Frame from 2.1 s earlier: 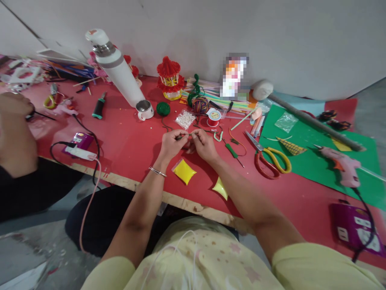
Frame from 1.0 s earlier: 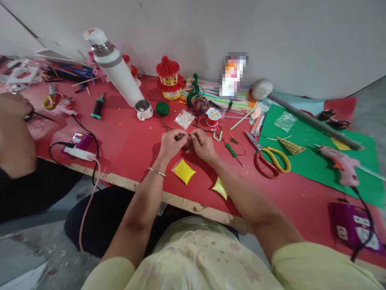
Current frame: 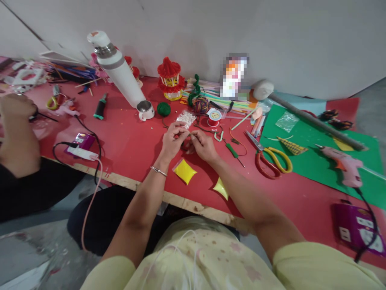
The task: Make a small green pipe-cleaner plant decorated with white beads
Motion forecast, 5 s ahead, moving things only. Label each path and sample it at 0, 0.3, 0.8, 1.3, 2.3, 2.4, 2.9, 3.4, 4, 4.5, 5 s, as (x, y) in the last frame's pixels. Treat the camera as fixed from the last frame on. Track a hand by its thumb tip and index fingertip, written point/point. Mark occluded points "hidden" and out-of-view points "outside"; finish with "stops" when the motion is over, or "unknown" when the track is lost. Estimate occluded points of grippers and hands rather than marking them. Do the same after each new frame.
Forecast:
small green leaf piece on a thin stem: (189, 139) (189, 139) (191, 138) (192, 135) (193, 137) (192, 137) (188, 134) (188, 135) (184, 138) (175, 133) (187, 135)
left hand: (188, 133)/(188, 134) (188, 133)/(186, 133) (190, 138)/(189, 138) (195, 138)/(191, 138) (196, 139)/(192, 141) (196, 139)/(192, 140) (192, 137)/(189, 137) (189, 136)/(187, 134) (186, 136)/(186, 138) (181, 132)/(180, 130) (197, 137)/(191, 129)
right hand: (190, 135)/(189, 137) (189, 136)/(189, 137) (190, 134)/(192, 138) (196, 134)/(194, 137) (196, 130)/(197, 136) (198, 129)/(198, 135) (197, 134)/(191, 129) (195, 133)/(192, 133) (204, 125)/(203, 127) (200, 128)/(200, 133) (194, 133)/(193, 134)

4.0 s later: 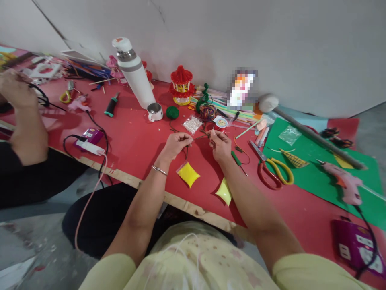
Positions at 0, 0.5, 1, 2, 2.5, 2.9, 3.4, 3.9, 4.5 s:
small green leaf piece on a thin stem: (191, 141) (183, 136) (194, 138) (198, 140) (196, 142) (201, 144) (197, 141) (198, 141) (193, 138)
left hand: (193, 140)/(192, 141) (188, 136)/(188, 134) (205, 141)/(198, 133) (198, 136)/(193, 144) (194, 142)/(195, 146) (175, 124)/(177, 131) (202, 135)/(202, 143) (200, 139)/(199, 143) (193, 132)/(194, 134)
right hand: (212, 130)/(209, 133) (208, 133)/(206, 138) (201, 137)/(200, 138) (200, 137)/(201, 140) (201, 136)/(202, 142) (206, 133)/(207, 141) (207, 132)/(205, 134) (214, 128)/(211, 133) (206, 132)/(205, 134)

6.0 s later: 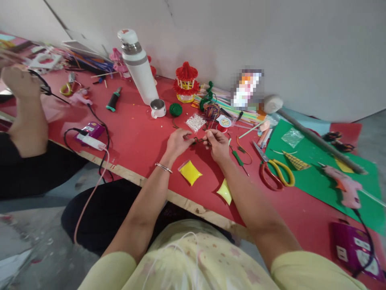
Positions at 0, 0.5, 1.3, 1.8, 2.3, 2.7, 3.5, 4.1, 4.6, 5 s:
small green leaf piece on a thin stem: (195, 140) (190, 131) (199, 133) (194, 133) (182, 126) stops
left hand: (192, 139)/(191, 136) (188, 134)/(192, 129) (195, 128)/(195, 138) (195, 129)/(191, 131) (186, 127)/(182, 126) stops
right hand: (208, 132)/(207, 132) (205, 134)/(203, 137) (202, 136)/(202, 138) (201, 136)/(199, 137) (199, 138)/(196, 137) stops

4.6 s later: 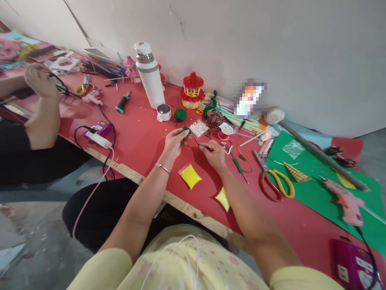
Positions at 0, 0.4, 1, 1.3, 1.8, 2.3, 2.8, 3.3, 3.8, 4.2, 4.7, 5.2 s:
left hand: (189, 131)/(184, 130) (189, 130)/(184, 130) (190, 130)/(185, 130) (190, 131)/(186, 130) (191, 131)/(186, 130) (191, 131)/(186, 131) (192, 132)/(188, 131) (191, 133)/(189, 130) (192, 135)/(190, 129) (193, 136)/(191, 131) (194, 136)/(192, 135) (193, 136)/(192, 137)

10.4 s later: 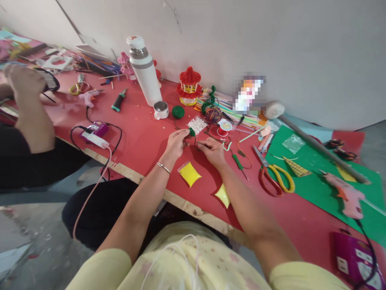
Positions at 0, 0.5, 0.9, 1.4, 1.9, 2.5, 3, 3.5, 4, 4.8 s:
small green leaf piece on a thin stem: (192, 132) (193, 133) (192, 133) (192, 133) (192, 133) (193, 135) (193, 134) (195, 135) (197, 139) (201, 147)
left hand: (190, 129)/(189, 132) (192, 131)/(190, 133) (190, 129)/(188, 132) (190, 129)/(188, 132) (190, 130)/(188, 132) (191, 131)/(190, 132) (192, 131)/(191, 132) (194, 130)/(193, 133) (201, 137)/(197, 137) (205, 148)/(201, 147)
right hand: (199, 144)/(196, 144) (198, 145)/(196, 144) (198, 145)/(196, 144) (198, 145)/(196, 145) (198, 145)/(196, 145) (198, 145)/(196, 145) (198, 146)/(196, 145) (198, 144)/(196, 145) (205, 136)/(202, 138) (207, 137)/(206, 140)

